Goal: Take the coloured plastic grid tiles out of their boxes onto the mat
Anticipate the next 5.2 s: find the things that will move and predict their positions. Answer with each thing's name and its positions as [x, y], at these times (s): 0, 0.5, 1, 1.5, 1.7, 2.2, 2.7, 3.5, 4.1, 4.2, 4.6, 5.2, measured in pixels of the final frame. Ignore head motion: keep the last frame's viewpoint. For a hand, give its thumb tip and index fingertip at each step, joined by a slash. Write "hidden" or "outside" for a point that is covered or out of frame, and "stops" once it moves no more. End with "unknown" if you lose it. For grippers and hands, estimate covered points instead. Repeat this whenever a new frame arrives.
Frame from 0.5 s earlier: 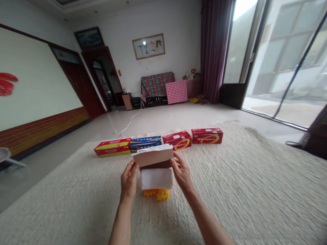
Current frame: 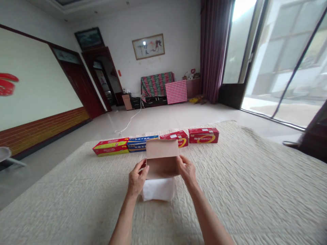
white and red cardboard box: [162, 162] [182, 164] [191, 169] [185, 162] [185, 162] [185, 162] [185, 162] [181, 162] [190, 176] [190, 176] [191, 183] [191, 183]
folded white cloth: [158, 190] [158, 190] [158, 190] [169, 201] [166, 194] [165, 200] [165, 191] [166, 190] [161, 169] [170, 165] [184, 164] [183, 168]
left hand: [148, 165]/[146, 159] [165, 167]/[166, 163] [172, 165]/[173, 166] [152, 183]/[160, 172] [157, 187]/[165, 179] [155, 177]/[158, 171] [154, 167]/[155, 164] [159, 178]/[158, 168] [152, 162]/[151, 157] [159, 158]/[157, 154] [174, 157]/[170, 152] [171, 160]/[170, 157]
right hand: [178, 155]/[177, 156] [199, 156]/[196, 160] [209, 160]/[206, 165] [182, 199]/[177, 191] [180, 204]/[173, 193] [181, 193]/[178, 189] [175, 196]/[174, 188] [187, 159]/[182, 151] [199, 174]/[194, 175] [199, 180]/[194, 177] [191, 176]/[188, 155] [196, 174]/[188, 166]

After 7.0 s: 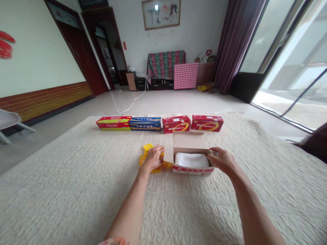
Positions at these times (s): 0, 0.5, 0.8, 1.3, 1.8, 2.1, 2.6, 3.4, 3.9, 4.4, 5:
white and red cardboard box: [193, 162] [193, 161] [182, 160] [181, 160] [180, 161] [180, 160] [179, 161] [178, 161] [178, 160] stops
pile of yellow plastic grid tiles: [148, 159] [143, 157] [127, 158] [124, 159] stops
left hand: [165, 157]/[167, 154] [164, 165]/[163, 158] [144, 159]/[146, 154] [143, 153]/[144, 149] [141, 161]/[144, 159] [149, 149]/[151, 147] [160, 148]/[160, 144] [164, 151]/[164, 145] [160, 150]/[164, 146] [168, 156]/[167, 147] [167, 152]/[167, 146]
right hand: [209, 155]/[209, 151] [208, 153]/[209, 149] [198, 153]/[198, 149] [195, 151]/[195, 147] [195, 152]/[194, 148] [196, 149]/[199, 144] [200, 145]/[199, 143] [195, 154]/[193, 146] [189, 161]/[190, 158] [186, 162]/[185, 154] [183, 159]/[184, 152]

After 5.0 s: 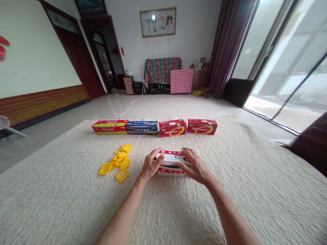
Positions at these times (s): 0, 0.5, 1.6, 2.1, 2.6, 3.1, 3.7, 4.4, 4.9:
white and red cardboard box: [172, 163] [172, 163] [224, 145] [242, 146] [244, 145] stops
red box with yellow swirl: [202, 127] [202, 127] [202, 127] [202, 127] [202, 127] [203, 129] [171, 153] [153, 157] [147, 155]
left hand: [163, 155]/[164, 150] [164, 154]/[164, 150] [161, 147]/[161, 146] [158, 148]/[158, 147] [190, 133]/[194, 130] [199, 128]/[200, 130] [164, 152]/[168, 153] [146, 162]/[149, 159] [140, 160]/[143, 159]
right hand: [179, 162]/[180, 155] [179, 162]/[179, 155] [231, 150]/[232, 142] [248, 151]/[252, 144] [208, 134]/[205, 125] [207, 128]/[206, 130] [176, 152]/[175, 153] [161, 164]/[156, 157] [156, 162]/[151, 156]

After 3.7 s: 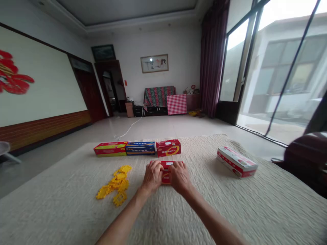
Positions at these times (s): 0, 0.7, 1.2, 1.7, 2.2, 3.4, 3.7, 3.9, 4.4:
red box with yellow swirl: [167, 172] [150, 177] [144, 175] [144, 175] [150, 170] [147, 163] [149, 163] stops
left hand: [160, 171]/[164, 172] [143, 183]/[147, 179] [138, 181]/[140, 179] [138, 177]/[139, 180] [143, 169]/[144, 171] [142, 163]/[143, 166] stops
right hand: [172, 170]/[170, 172] [158, 184]/[153, 177] [153, 182]/[148, 175] [152, 179]/[149, 177] [157, 173]/[154, 171] [154, 160]/[154, 163] [156, 161]/[156, 155] [159, 161]/[157, 154] [159, 161]/[158, 161]

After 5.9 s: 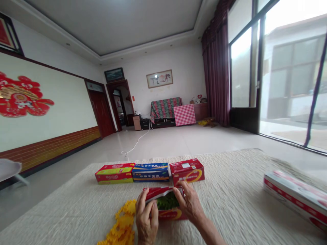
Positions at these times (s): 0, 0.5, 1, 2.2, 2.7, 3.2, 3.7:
red box with yellow swirl: [165, 203] [163, 203] [165, 204] [163, 197] [166, 202] stops
left hand: [153, 204]/[158, 201] [152, 204]/[153, 193] [149, 198]/[149, 188] [148, 194]/[152, 191] [144, 190]/[147, 186] [138, 193]/[143, 188] [143, 193]/[147, 189]
right hand: [176, 188]/[176, 188] [178, 185]/[176, 183] [181, 184]/[176, 182] [175, 200]/[176, 182] [184, 185]/[179, 187] [187, 188]/[184, 187] [187, 194]/[183, 193]

